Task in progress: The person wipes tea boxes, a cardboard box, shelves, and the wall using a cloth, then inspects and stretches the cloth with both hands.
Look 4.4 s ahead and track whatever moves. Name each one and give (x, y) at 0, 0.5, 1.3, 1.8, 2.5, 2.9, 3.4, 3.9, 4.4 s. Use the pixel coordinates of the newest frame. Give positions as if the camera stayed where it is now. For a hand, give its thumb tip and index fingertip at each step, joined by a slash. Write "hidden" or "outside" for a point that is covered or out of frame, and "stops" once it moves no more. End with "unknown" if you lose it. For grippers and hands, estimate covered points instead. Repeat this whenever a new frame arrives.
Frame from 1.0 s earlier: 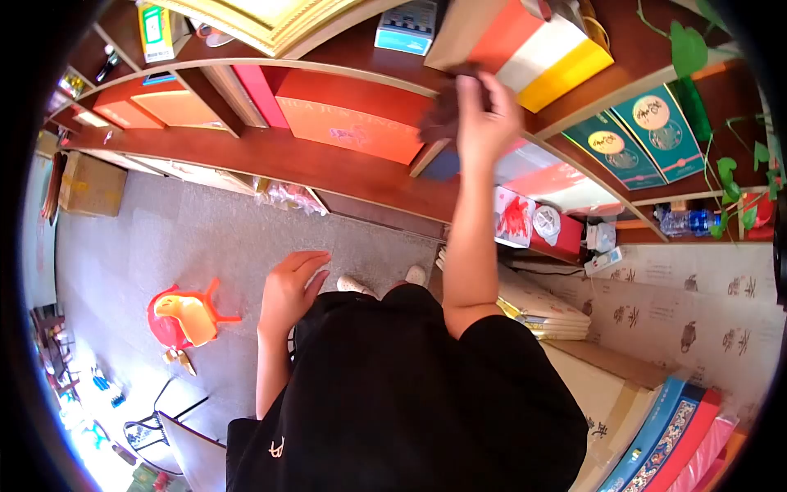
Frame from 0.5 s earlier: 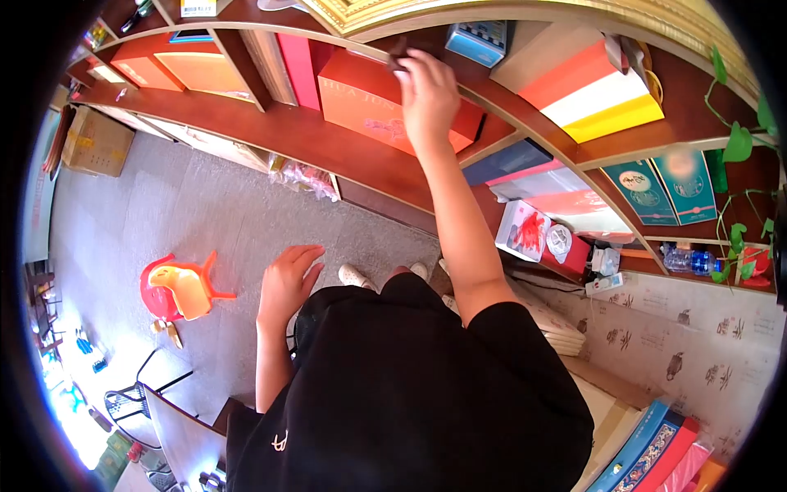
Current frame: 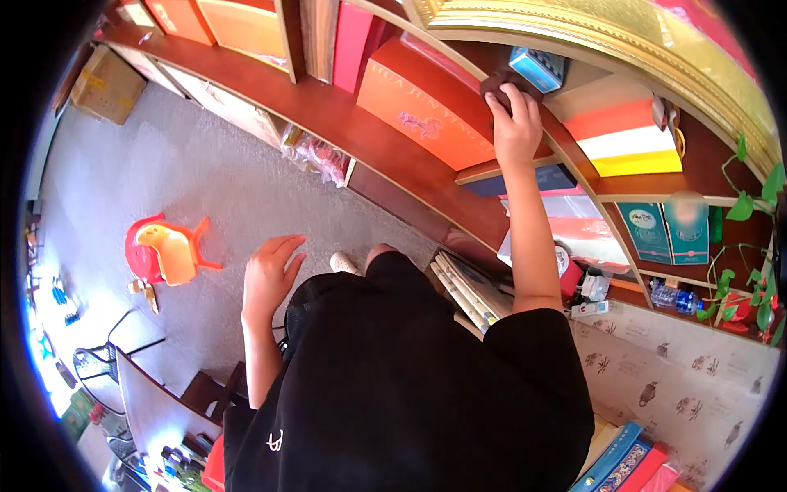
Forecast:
dark brown cloth: (502, 89) (411, 30) outside outside outside (130, 11) hidden hidden hidden
left hand: (303, 257)/(301, 240) (258, 269)/(253, 253) (177, 166)/(176, 150) (138, 160)/(138, 146) (89, 151)/(90, 141) (85, 129)/(86, 121) unknown
right hand: (491, 102)/(490, 94) (399, 48)/(392, 31) outside outside outside (132, 7)/(130, 7) unknown

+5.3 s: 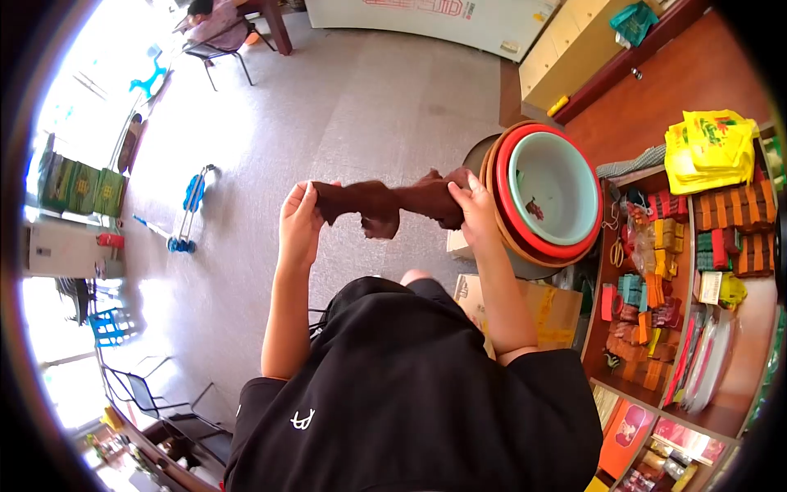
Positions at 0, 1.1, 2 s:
dark brown cloth: (389, 202) outside outside
left hand: (312, 186)/(326, 187) outside outside
right hand: (452, 185)/(455, 173) outside outside

